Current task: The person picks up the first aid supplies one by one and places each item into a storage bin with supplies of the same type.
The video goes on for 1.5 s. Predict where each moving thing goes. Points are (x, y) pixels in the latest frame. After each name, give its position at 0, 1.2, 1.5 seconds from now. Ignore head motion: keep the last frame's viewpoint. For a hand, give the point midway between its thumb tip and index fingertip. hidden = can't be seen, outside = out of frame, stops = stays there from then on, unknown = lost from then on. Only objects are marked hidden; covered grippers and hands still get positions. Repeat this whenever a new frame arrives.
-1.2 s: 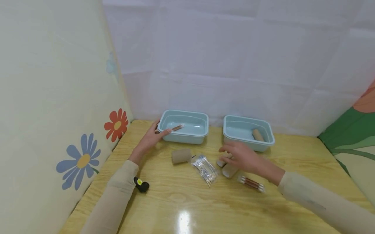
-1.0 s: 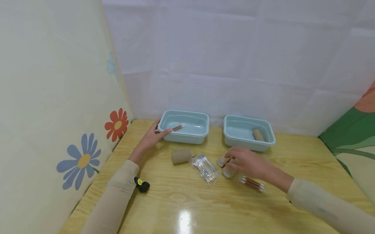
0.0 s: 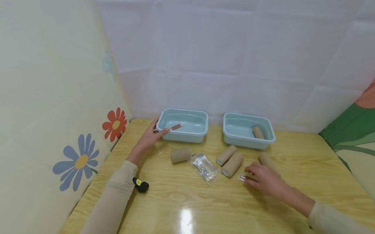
right hand: (232, 176) (235, 183) (236, 183)

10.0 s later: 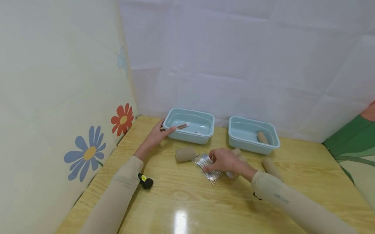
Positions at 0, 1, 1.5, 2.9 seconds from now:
clear bag of white cotton swabs: (209, 168) (210, 164) (211, 159) (206, 140)
right hand: (194, 164) (195, 160) (196, 153) (192, 135)

